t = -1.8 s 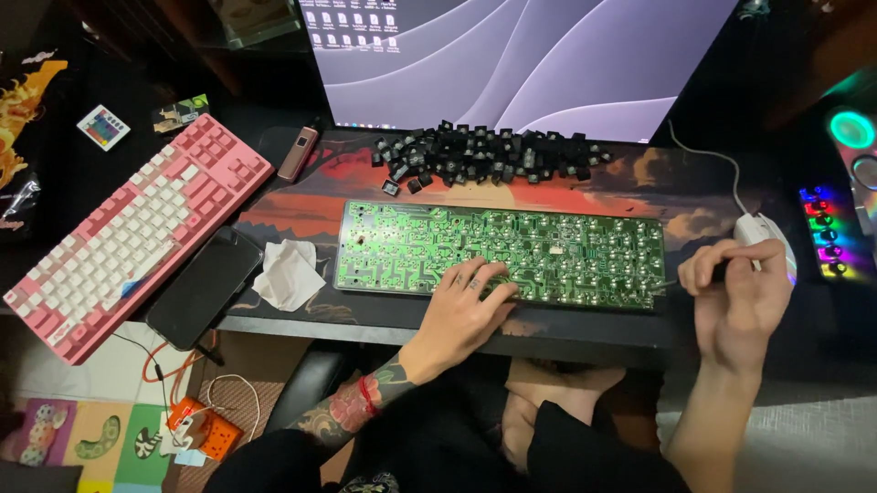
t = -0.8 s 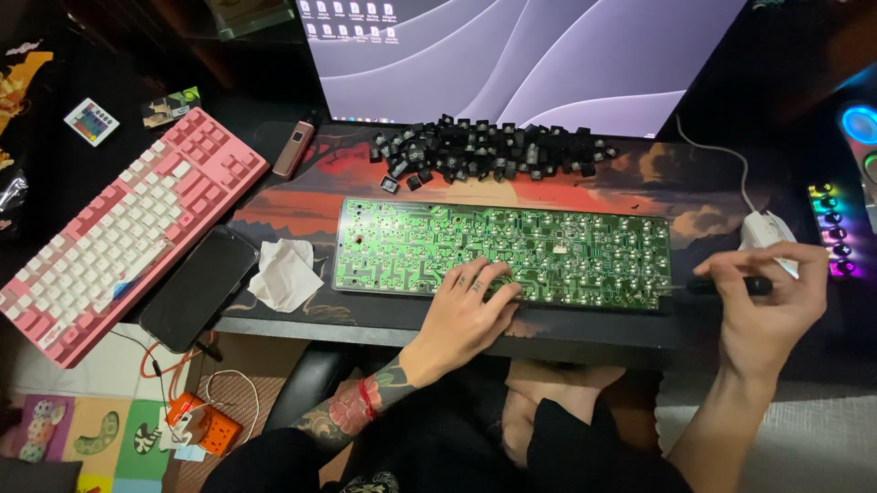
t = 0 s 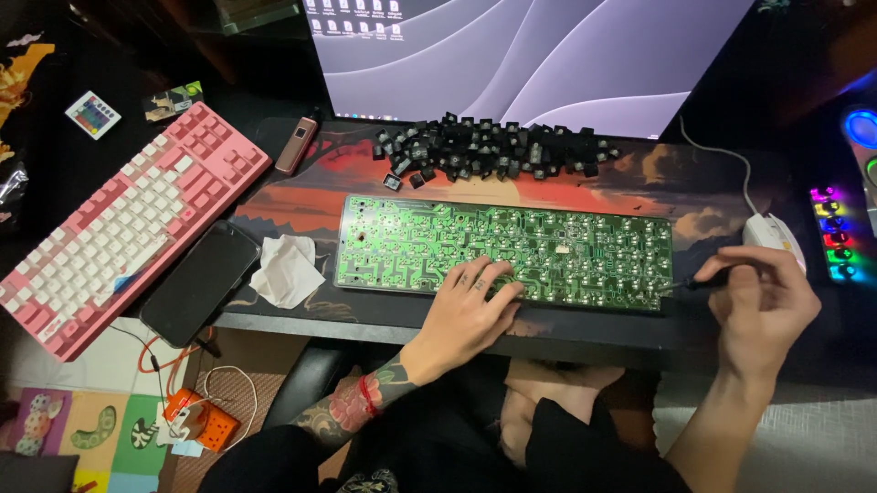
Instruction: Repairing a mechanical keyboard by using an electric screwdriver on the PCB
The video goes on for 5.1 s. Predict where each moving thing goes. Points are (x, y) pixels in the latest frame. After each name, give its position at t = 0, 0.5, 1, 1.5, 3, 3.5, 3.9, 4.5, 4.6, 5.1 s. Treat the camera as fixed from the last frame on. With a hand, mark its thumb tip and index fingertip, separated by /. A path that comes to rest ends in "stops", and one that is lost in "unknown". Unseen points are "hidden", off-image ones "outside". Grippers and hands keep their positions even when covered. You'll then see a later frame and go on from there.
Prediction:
black screwdriver: (714, 278) (707, 274) (709, 275) (713, 274) (712, 287) (715, 286) (721, 259) (716, 277) stops
right hand: (737, 262)/(730, 250) (734, 263)/(732, 254) (740, 261)/(735, 253) (750, 260)/(732, 250) (719, 273)/(776, 282) (724, 279)/(781, 282) (782, 232)/(752, 222) (762, 264)/(754, 242) (780, 265)/(754, 241) (762, 264)/(754, 233)

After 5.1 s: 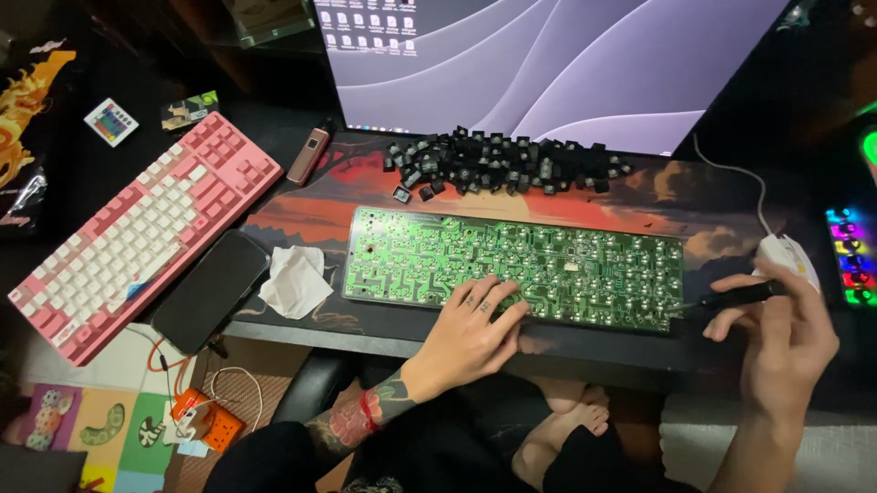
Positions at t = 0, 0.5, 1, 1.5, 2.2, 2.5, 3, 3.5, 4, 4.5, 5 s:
right hand: (774, 290)/(766, 258) (754, 302)/(759, 266) (738, 299)/(742, 265) (748, 298)/(731, 267) (743, 294)/(772, 277) (766, 291)/(767, 275) (775, 294)/(778, 268) (796, 295)/(765, 270) (778, 298)/(781, 279) (782, 298)/(779, 276) (800, 295)/(789, 274)

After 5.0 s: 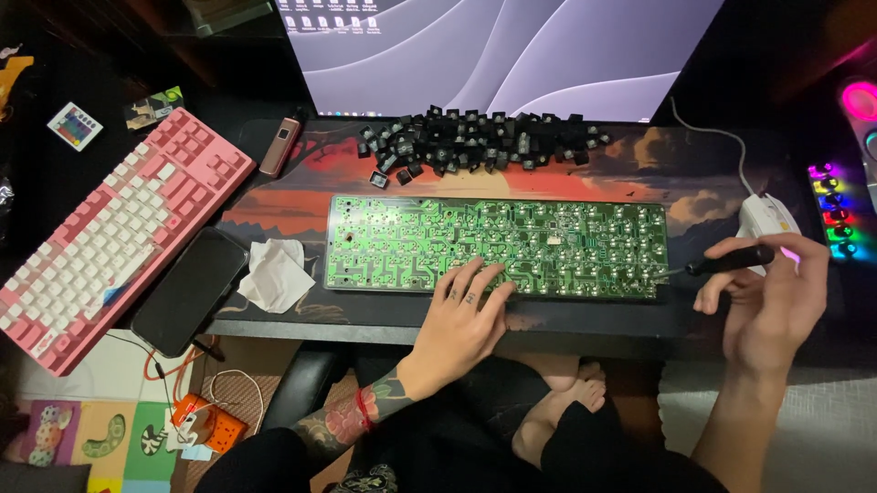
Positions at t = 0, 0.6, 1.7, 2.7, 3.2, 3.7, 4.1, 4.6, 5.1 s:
black screwdriver: (718, 264) (717, 262) (726, 218) (729, 218) (719, 218) (709, 227) (693, 214) (726, 237) (714, 223)
left hand: (502, 311)/(510, 280) (502, 309)/(509, 278) (517, 316)/(527, 284) (506, 315)/(515, 277) stops
right hand: (783, 255)/(772, 234) (757, 255)/(754, 232) (746, 207)/(755, 192) (726, 230)/(743, 187) (694, 242)/(714, 193) (687, 236)/(697, 216) (670, 242)/(680, 208) (668, 236)/(686, 211) (667, 245)/(682, 211)

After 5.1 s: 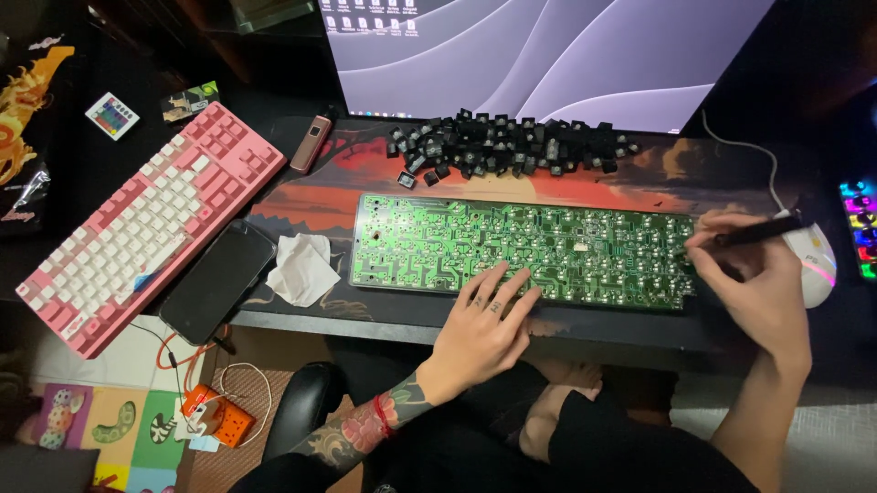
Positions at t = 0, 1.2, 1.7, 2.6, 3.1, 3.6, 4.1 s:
black screwdriver: (744, 236) (758, 226) (742, 236) (747, 232) (737, 234) (730, 247) (728, 239)
right hand: (693, 256)/(710, 222) (706, 242)/(732, 211) (771, 224)/(760, 207) (808, 219)/(762, 216) (787, 219)/(757, 217) (731, 231)/(787, 238) (771, 228)/(748, 211)

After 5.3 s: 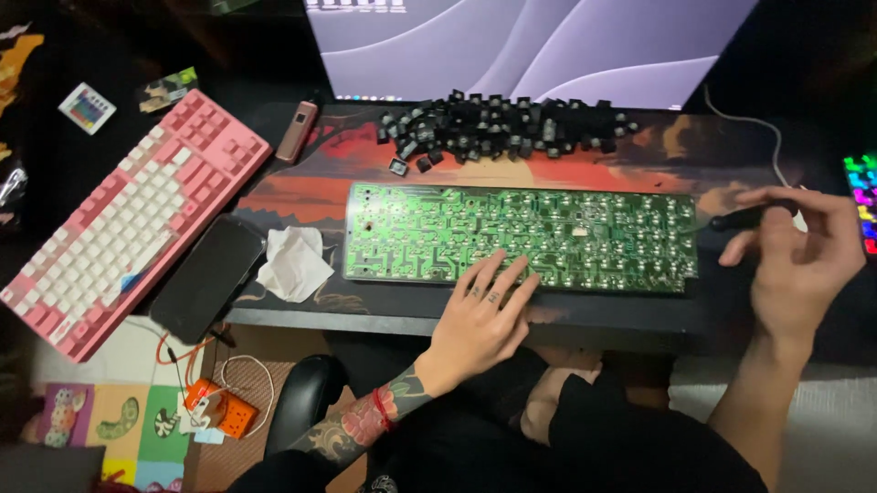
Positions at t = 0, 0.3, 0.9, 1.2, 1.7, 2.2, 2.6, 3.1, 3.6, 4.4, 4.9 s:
black screwdriver: (737, 219) (744, 223) (740, 224) (739, 223) (742, 221) (744, 222) (745, 219) (740, 218) (768, 227) (710, 223) (668, 220)
right hand: (777, 206)/(788, 191) (756, 206)/(809, 208) (748, 208)/(792, 200) (746, 208)/(784, 200) (758, 207)/(790, 198) (759, 206)/(784, 196) (762, 205)/(784, 196) (755, 205)/(777, 195) (780, 214)/(796, 207) (689, 224)/(699, 209) (667, 236)/(672, 192)

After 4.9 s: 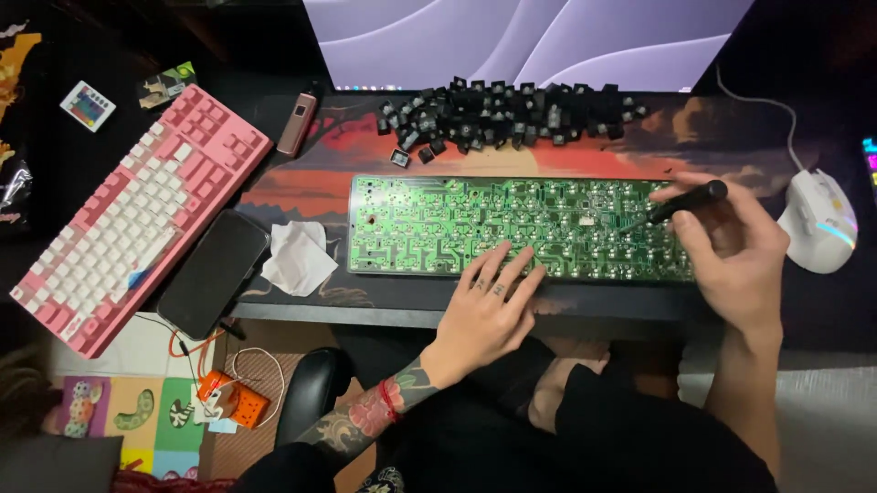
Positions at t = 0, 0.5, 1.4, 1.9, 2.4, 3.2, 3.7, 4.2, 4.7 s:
black screwdriver: (677, 205) (671, 197) (665, 202) (659, 202) (666, 203) (662, 206) (665, 209) stops
right hand: (675, 222)/(681, 176) (656, 204)/(677, 187) (650, 217)/(666, 186) (640, 218)/(669, 187) (632, 218)/(666, 188) (637, 210)/(644, 191) (674, 207)/(661, 194) (679, 214)/(676, 190) (689, 211)/(670, 197)

